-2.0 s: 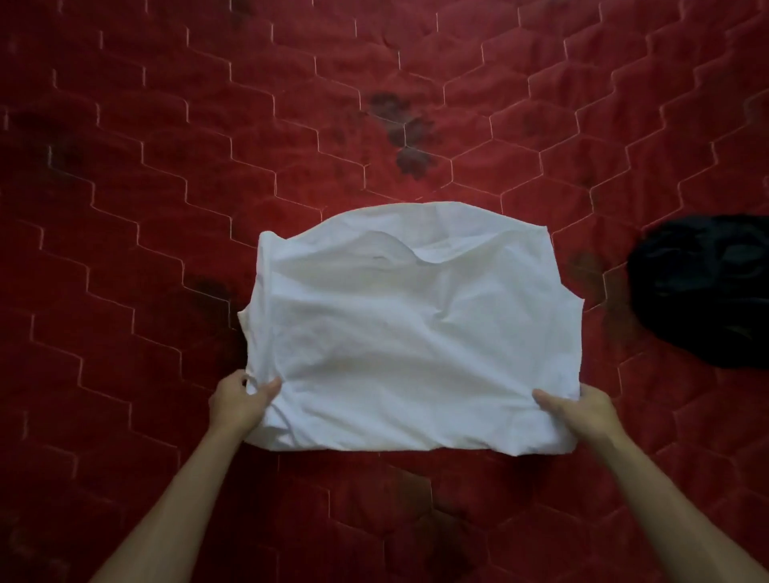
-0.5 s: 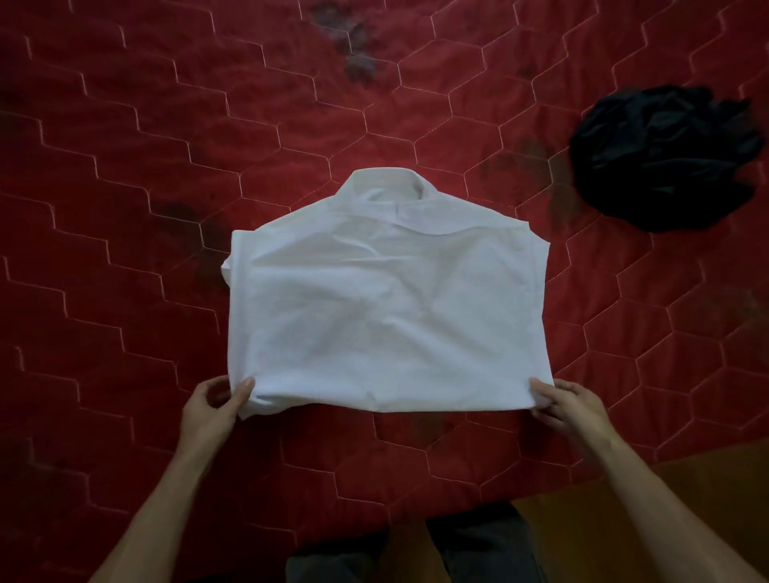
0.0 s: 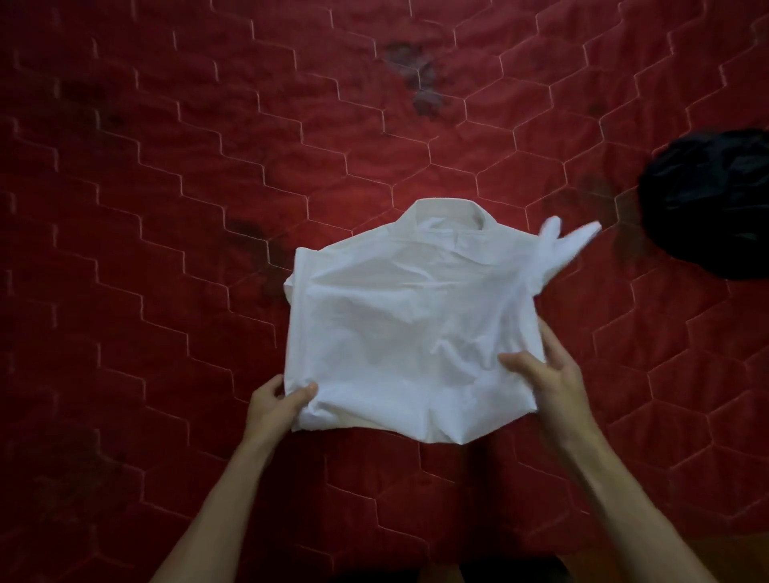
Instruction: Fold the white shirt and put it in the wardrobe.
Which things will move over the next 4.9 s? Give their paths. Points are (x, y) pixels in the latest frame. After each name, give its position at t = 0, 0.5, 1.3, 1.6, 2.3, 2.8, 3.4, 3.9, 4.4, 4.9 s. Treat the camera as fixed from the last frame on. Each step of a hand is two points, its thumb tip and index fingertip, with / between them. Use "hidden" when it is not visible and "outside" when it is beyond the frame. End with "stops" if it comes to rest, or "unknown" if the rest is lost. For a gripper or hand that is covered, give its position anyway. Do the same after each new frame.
white shirt: (415, 325) (361, 326) (363, 280) (374, 287) (371, 270) (375, 273) (374, 291) (383, 298) hidden hidden
left hand: (315, 388)/(311, 381) (304, 363)/(307, 372) (294, 268)/(321, 272) (332, 273)/(305, 254) (313, 269)/(314, 287) (337, 274)/(319, 241) (323, 296)/(282, 277) (342, 306)/(334, 312) unknown
right hand: (500, 359)/(508, 310) (377, 368)/(412, 341) (436, 276)/(434, 249) (409, 285)/(449, 271) (428, 254)/(438, 254) (424, 245)/(444, 214) (411, 264)/(432, 228) (437, 292)/(436, 291) unknown

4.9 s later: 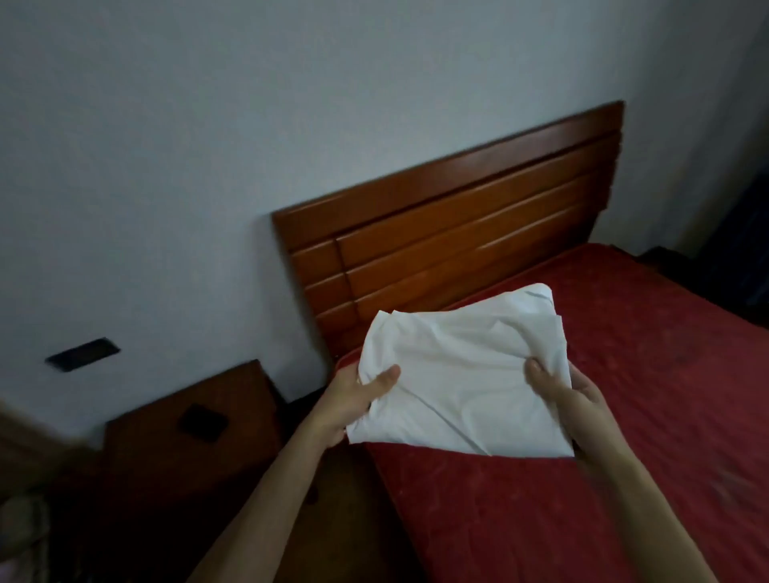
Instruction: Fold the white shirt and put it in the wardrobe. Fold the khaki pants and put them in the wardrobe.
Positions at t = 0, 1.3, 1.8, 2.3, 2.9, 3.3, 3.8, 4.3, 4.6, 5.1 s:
white shirt: (463, 379) outside outside outside outside outside outside outside outside hidden
left hand: (405, 365)/(399, 360) outside outside outside outside outside outside outside outside (38, 366)/(51, 369)
right hand: (530, 363)/(520, 353) outside outside outside outside outside outside outside outside (89, 350)/(107, 341)

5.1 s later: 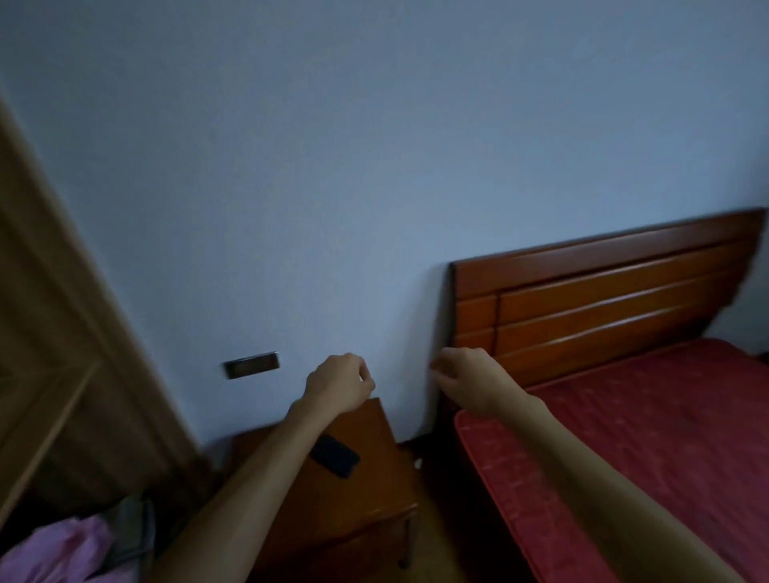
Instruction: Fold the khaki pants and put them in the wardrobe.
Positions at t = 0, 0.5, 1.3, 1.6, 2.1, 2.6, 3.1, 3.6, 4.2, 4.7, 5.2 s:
left hand: (365, 378)/(365, 382) outside unknown
right hand: (433, 372)/(431, 366) outside unknown

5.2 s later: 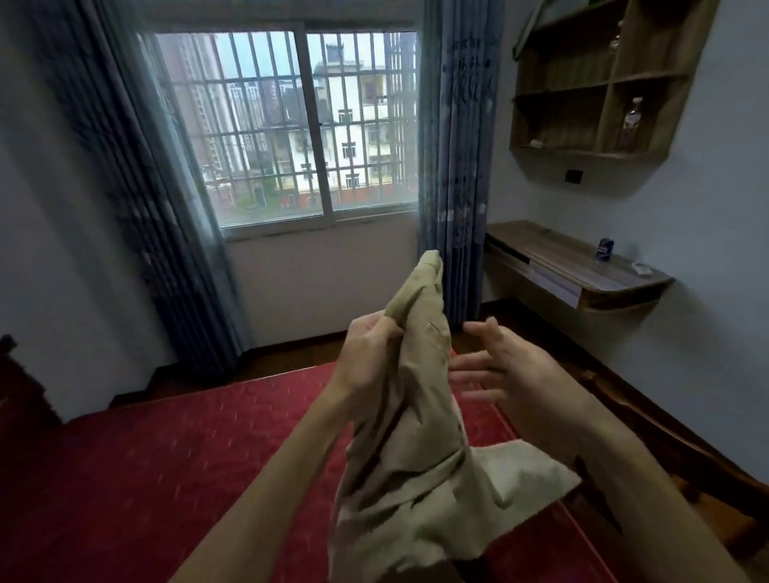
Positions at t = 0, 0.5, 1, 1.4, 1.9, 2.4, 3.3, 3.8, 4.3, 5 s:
khaki pants: (415, 445) (396, 374) (455, 342) (432, 353) (384, 334) (382, 332) (255, 349) (143, 288) (234, 530) outside
left hand: (395, 327)/(399, 342) (337, 341)/(310, 298) (380, 446)/(375, 368) (349, 335)/(340, 348) (326, 258)/(324, 270) (332, 183)/(342, 184) (180, 229)/(161, 247) (16, 192)/(34, 192) outside outside
right hand: (475, 325)/(453, 330) (387, 245)/(391, 257) (458, 165)/(455, 183) (473, 204)/(471, 196) (443, 195)/(457, 202) (347, 179)/(352, 176) (264, 217)/(266, 209) (194, 186)/(174, 169) (303, 509)/(282, 499) outside

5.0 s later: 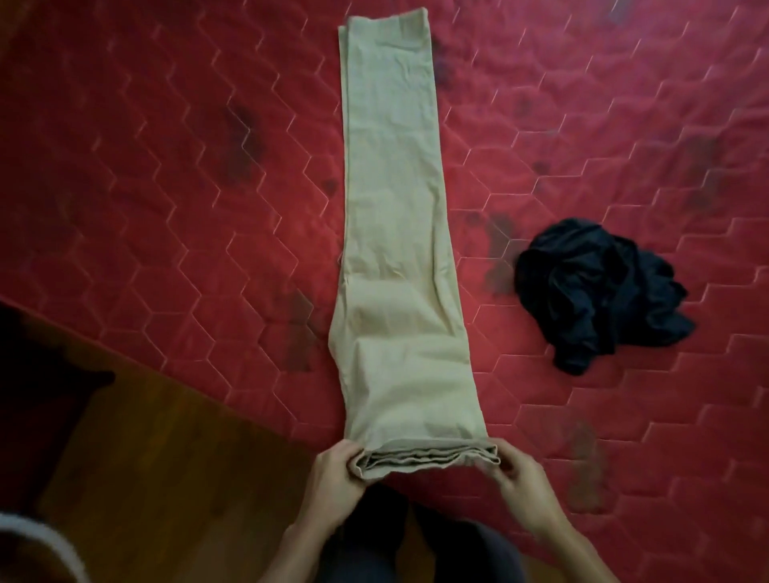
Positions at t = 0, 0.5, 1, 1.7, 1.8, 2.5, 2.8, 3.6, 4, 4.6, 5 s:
khaki pants: (400, 276) (399, 261) (398, 277) (392, 291) (396, 306) (392, 297) (390, 283) (395, 282) (392, 334) (404, 255) (400, 308)
left hand: (391, 473)/(379, 468) (376, 334)/(352, 328) (371, 394)/(367, 384) (358, 401)/(339, 400) (357, 424)/(340, 428) (326, 313)/(319, 308) (349, 323)/(315, 313) (356, 318)/(339, 323) (340, 355)/(337, 360) (370, 271)/(332, 255) (367, 308)/(347, 336)
right hand: (474, 464)/(466, 448) (444, 336)/(454, 319) (453, 407)/(454, 382) (440, 403)/(448, 401) (448, 421)/(460, 430) (448, 298)/(453, 288) (422, 323)/(448, 312) (428, 327)/(452, 326) (442, 359)/(459, 332) (430, 266)/(458, 267) (436, 318)/(444, 325)

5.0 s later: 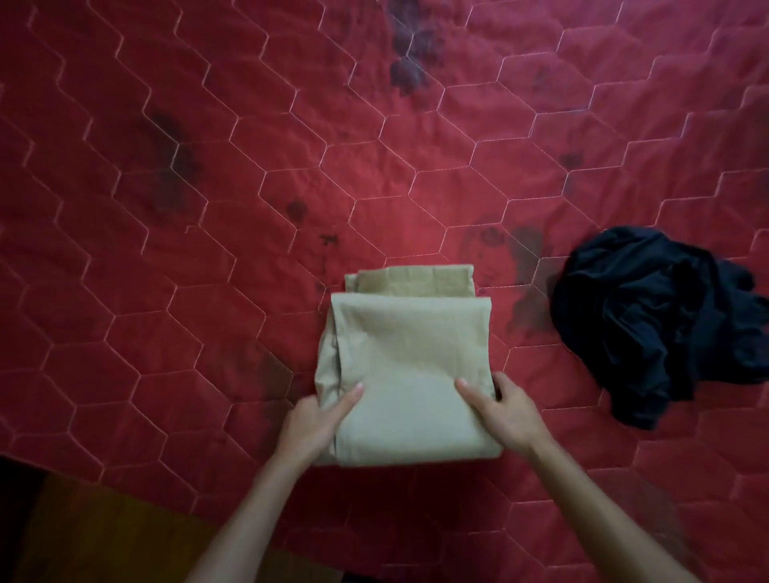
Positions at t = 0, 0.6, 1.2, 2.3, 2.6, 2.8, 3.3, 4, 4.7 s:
khaki pants: (408, 370) (405, 371) (406, 368) (404, 379) (416, 441) (424, 535) hidden hidden hidden
left hand: (366, 385)/(341, 409) (332, 386)/(316, 370) (367, 344)/(328, 304) (365, 390)/(323, 392) (363, 451)/(347, 433) (329, 546)/(312, 489) unknown
right hand: (459, 381)/(468, 385) (475, 371)/(487, 344) (450, 333)/(474, 291) (460, 393)/(489, 390) (490, 461)/(474, 450) outside/(509, 554) unknown

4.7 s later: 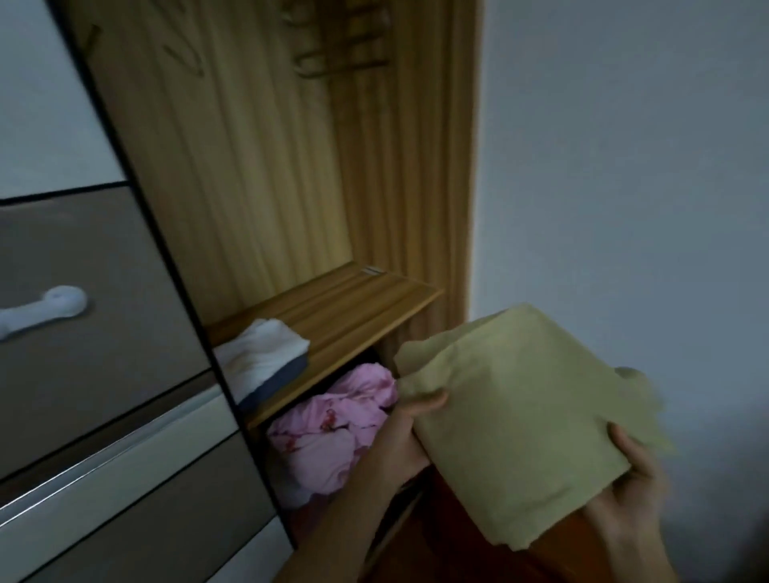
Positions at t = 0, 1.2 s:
khaki pants: (526, 421) (253, 340)
left hand: (456, 402)/(462, 388) (223, 350)/(185, 346)
right hand: (609, 426)/(602, 394) (260, 320)/(261, 308)

